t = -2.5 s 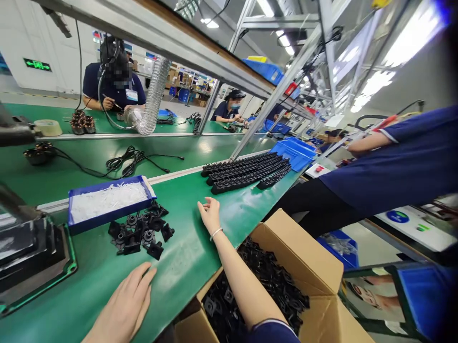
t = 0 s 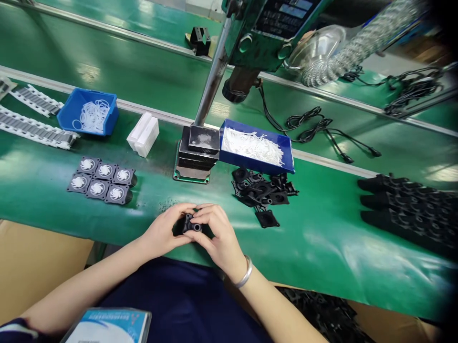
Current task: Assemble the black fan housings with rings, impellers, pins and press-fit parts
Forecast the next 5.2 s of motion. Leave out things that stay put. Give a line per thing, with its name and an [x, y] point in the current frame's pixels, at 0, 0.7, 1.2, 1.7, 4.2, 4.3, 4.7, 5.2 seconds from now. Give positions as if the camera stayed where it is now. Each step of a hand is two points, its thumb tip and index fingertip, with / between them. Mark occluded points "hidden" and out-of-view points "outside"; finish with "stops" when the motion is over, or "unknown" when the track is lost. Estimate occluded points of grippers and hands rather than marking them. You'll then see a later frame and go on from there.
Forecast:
black fan housing with white impeller: [186, 225] [192, 155] [198, 127] [199, 124] outside outside hidden hidden
black plastic housing cover: [195, 226] [198, 147] [201, 124] [202, 120] outside outside hidden hidden
black plastic housing cover: hidden hidden hidden hidden hidden hidden [297, 203] [223, 222]
left hand: [193, 233]/[195, 209] [206, 170]/[202, 145] [218, 134]/[210, 112] [219, 132]/[210, 111] unknown
right hand: [187, 232]/[191, 224] [393, 78]/[442, 14] unknown

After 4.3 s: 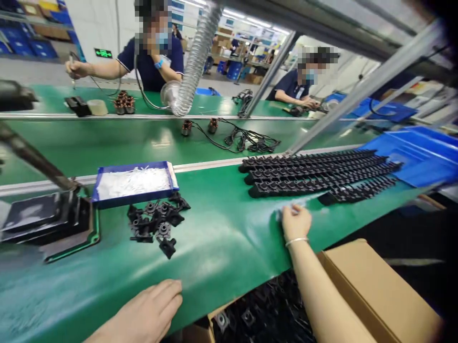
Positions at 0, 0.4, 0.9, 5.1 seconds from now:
black plastic housing cover: hidden [158, 239] outside hidden
left hand: [165, 306]/[182, 301] [130, 334]/[146, 313] outside outside

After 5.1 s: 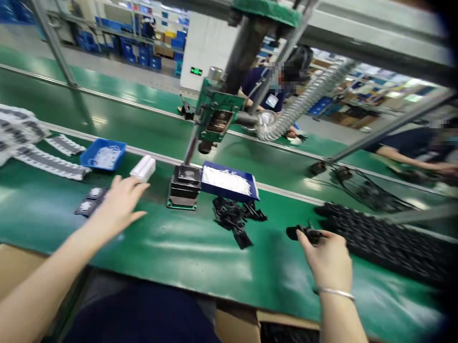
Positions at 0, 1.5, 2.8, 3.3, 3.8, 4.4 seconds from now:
black fan housing with white impeller: hidden [183, 240] [182, 178] [189, 164] [195, 161] [283, 231]
black plastic housing cover: [243, 239] [197, 235] [188, 172] [194, 158] [200, 158] [282, 223]
left hand: [151, 206]/[150, 189] [184, 253]/[185, 225] [192, 188]/[189, 171] [201, 171]/[195, 159] [202, 169]/[196, 158] [237, 242]/[246, 226]

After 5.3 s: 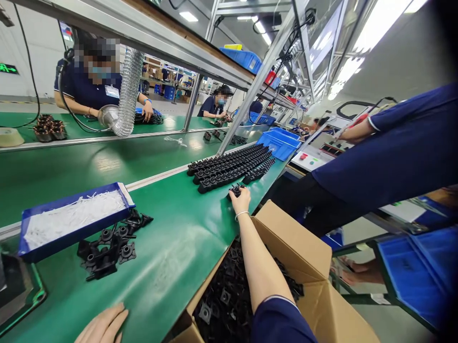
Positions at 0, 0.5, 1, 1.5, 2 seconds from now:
black fan housing with white impeller: [235, 191] [247, 181] [243, 184] hidden hidden
black fan housing with white impeller: [234, 195] [244, 184] [239, 187] hidden hidden
black plastic housing cover: [237, 189] [248, 177] [244, 181] hidden hidden
black plastic housing cover: [235, 191] [245, 181] [240, 184] hidden hidden
right hand: [233, 187]/[238, 184] [242, 182]/[247, 180] [220, 195]/[225, 193] [135, 237]/[121, 235] [131, 239]/[129, 230]

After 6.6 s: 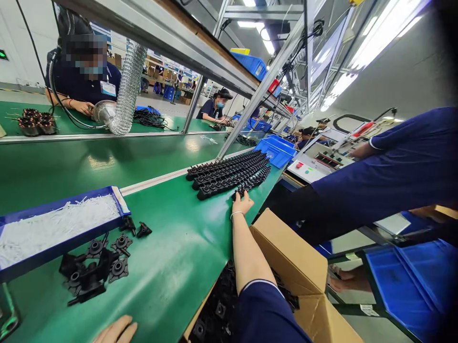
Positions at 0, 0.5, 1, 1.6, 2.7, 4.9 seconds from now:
black plastic housing cover: [143, 230] [143, 230] [143, 230] [150, 233] outside outside
right hand: [235, 190]/[240, 188] [243, 188]/[247, 189] [215, 206]/[218, 204] [133, 247]/[141, 239] outside unknown

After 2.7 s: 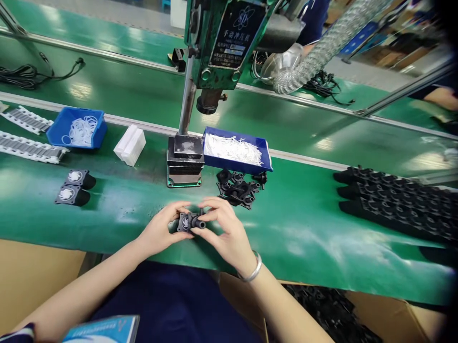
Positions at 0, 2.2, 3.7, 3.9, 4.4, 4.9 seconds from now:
black fan housing with white impeller: [185, 223] [186, 131] outside [448, 246] hidden hidden
black fan housing with white impeller: [69, 195] [69, 195] [69, 195] [69, 195] [69, 195] [77, 203]
black plastic housing cover: [198, 222] [191, 125] outside outside hidden hidden
black plastic housing cover: hidden hidden hidden hidden [258, 189] [238, 222]
left hand: [192, 233]/[190, 206] [203, 141]/[192, 125] unknown

